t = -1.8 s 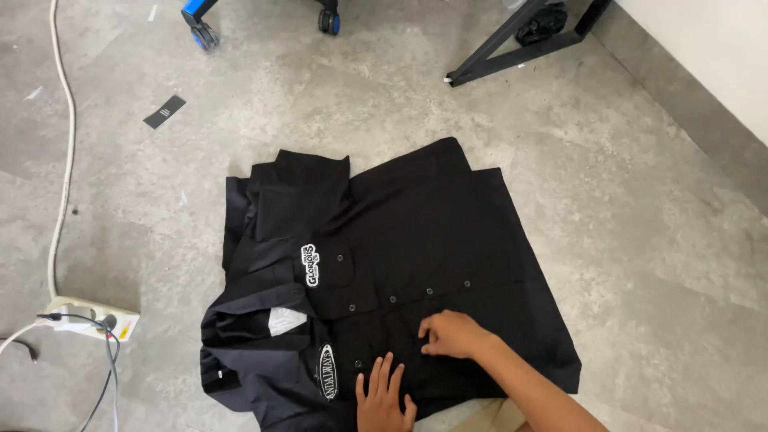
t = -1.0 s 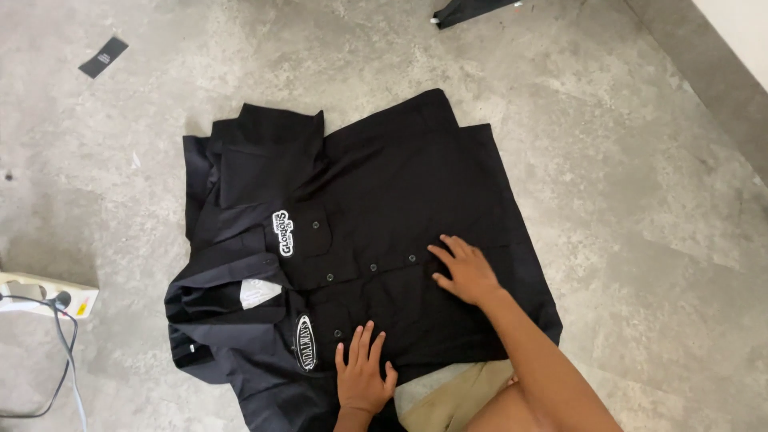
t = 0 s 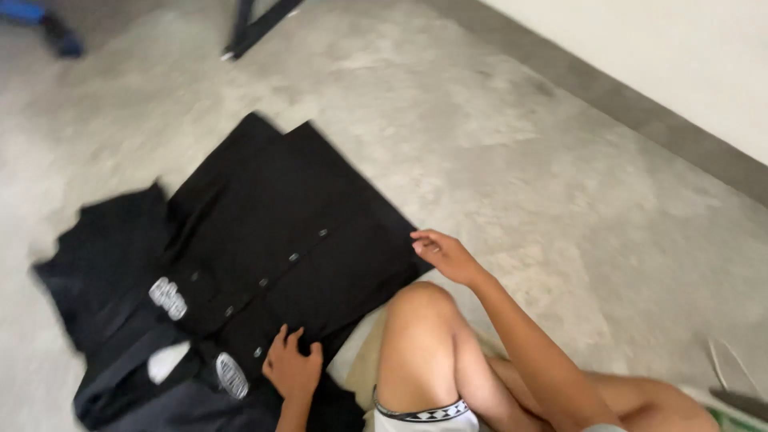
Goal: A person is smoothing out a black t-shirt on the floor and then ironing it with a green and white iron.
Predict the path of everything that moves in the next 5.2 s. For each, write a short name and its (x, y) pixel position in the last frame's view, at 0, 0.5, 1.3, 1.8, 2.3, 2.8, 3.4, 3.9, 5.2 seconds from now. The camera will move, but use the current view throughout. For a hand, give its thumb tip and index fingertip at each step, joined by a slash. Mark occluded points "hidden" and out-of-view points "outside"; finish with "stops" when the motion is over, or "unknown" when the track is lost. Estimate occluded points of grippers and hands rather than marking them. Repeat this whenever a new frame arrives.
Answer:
left hand: (313, 347)/(302, 330) (721, 417)/(753, 403) outside outside outside outside outside outside outside
right hand: (418, 247)/(411, 237) outside outside outside outside outside outside outside outside

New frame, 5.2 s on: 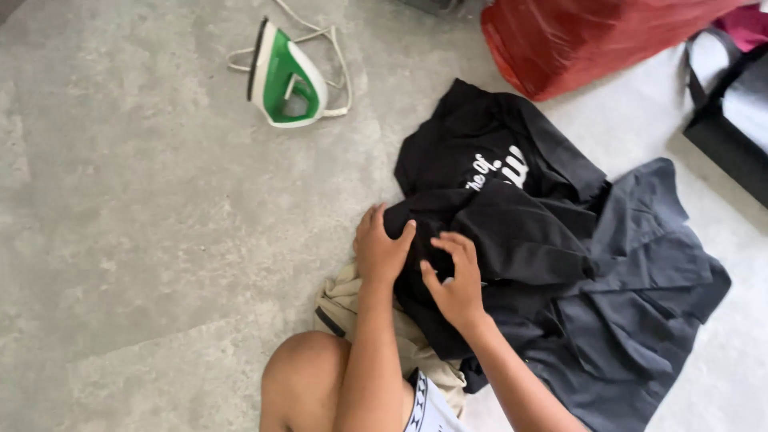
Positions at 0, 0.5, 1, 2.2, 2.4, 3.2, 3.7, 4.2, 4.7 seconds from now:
black shirt with white lettering: (492, 246) (502, 274) (487, 270) outside outside outside outside (87, 428) outside
left hand: (414, 225)/(385, 206) (439, 272)/(376, 249) (429, 261)/(411, 257) outside outside outside outside outside outside
right hand: (427, 262)/(434, 241) (434, 353)/(446, 303) (476, 345)/(505, 304) outside (235, 421)/(228, 393) (210, 357)/(168, 349) (203, 358)/(226, 338) (239, 353)/(209, 333) (246, 400)/(205, 375)

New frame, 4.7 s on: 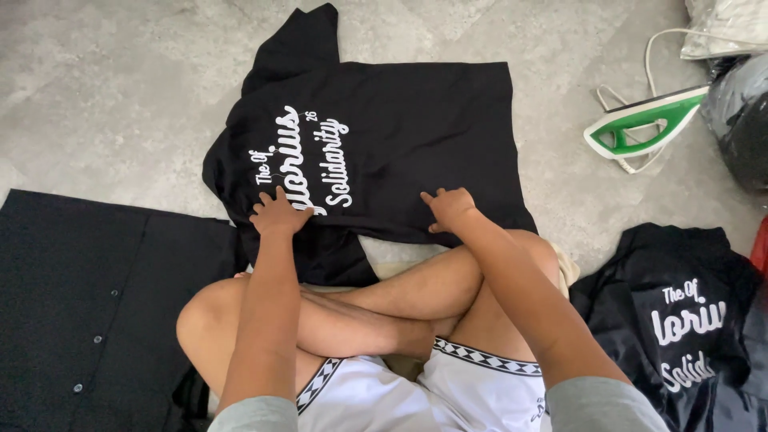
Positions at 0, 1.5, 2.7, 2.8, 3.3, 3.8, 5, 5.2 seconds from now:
black shirt with white lettering: (364, 151) (398, 106) (401, 120) (400, 118) (404, 114) (405, 111) (407, 115) (406, 117)
left hand: (312, 209)/(277, 189) (343, 120)/(327, 100) (320, 194)/(295, 202) (315, 197)/(300, 203) (287, 221)/(278, 223) (362, 200)/(353, 180) (358, 209)/(356, 210) (364, 212)/(356, 213)
right hand: (431, 228)/(424, 195) (461, 124)/(469, 91) (365, 226)/(384, 213) (366, 231)/(378, 229) (377, 251)/(383, 242) (469, 196)/(474, 182) (556, 195)/(569, 196) (555, 202)/(559, 197)

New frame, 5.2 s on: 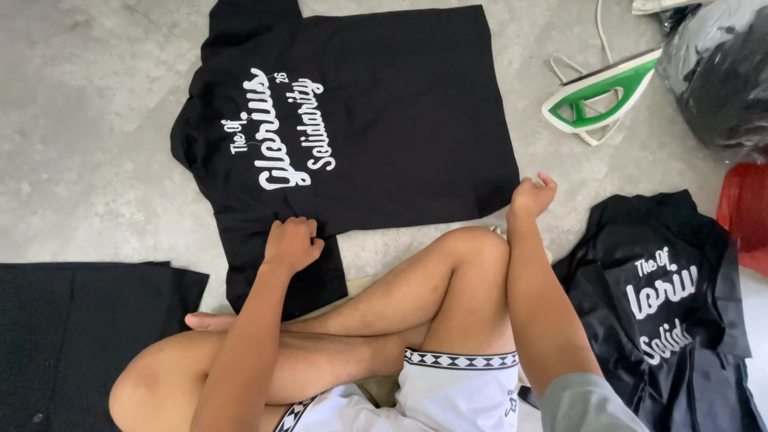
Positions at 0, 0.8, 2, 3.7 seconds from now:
black shirt with white lettering: (352, 124) (352, 128) (322, 131) (341, 123)
left hand: (319, 237)/(312, 238) (234, 205)/(203, 208) (205, 196)/(208, 203) (280, 220)/(244, 195)
right hand: (522, 191)/(526, 185) (390, 225)/(377, 218) (266, 185)/(247, 172) (511, 356)/(517, 340)

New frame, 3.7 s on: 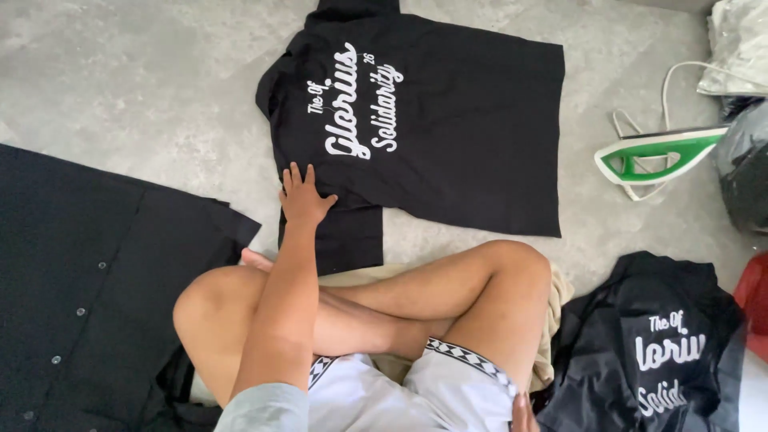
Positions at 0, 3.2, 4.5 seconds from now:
left hand: (335, 196)/(308, 165) (324, 196)/(314, 182) (391, 216)/(392, 202)
right hand: (508, 379)/(516, 366) outside/(755, 332) (558, 220)/(589, 228)

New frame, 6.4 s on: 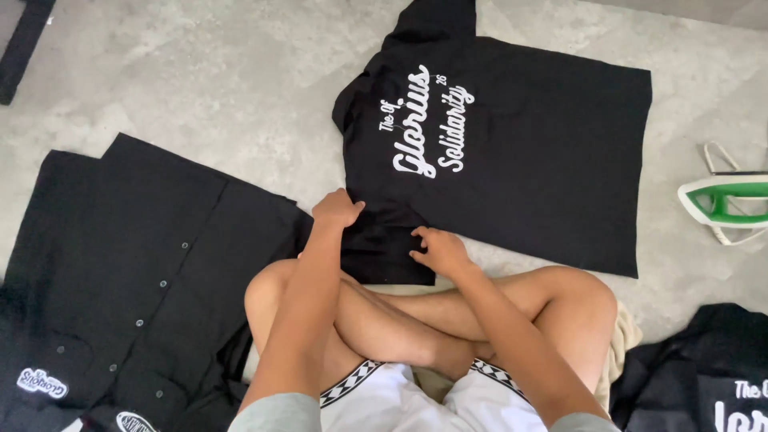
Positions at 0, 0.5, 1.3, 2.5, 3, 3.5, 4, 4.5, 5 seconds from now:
black shirt with white lettering: (486, 144) (485, 145) (479, 163) (498, 148) (501, 131) (507, 111) (507, 108) (496, 117) (502, 118)
left hand: (363, 204)/(343, 197) (354, 197)/(341, 190) (384, 237)/(378, 214) (460, 208)/(458, 188) (469, 160)/(455, 136) (479, 139)/(470, 113) (383, 194)/(375, 198) (391, 217)/(374, 196) (392, 219)/(377, 190)
right hand: (414, 254)/(414, 236) (396, 277)/(396, 273) (400, 283)/(414, 290) (548, 246)/(565, 229) (563, 198)/(581, 184) (580, 170)/(596, 155) (449, 233)/(458, 236) (454, 248)/(471, 241) (448, 246)/(456, 254)

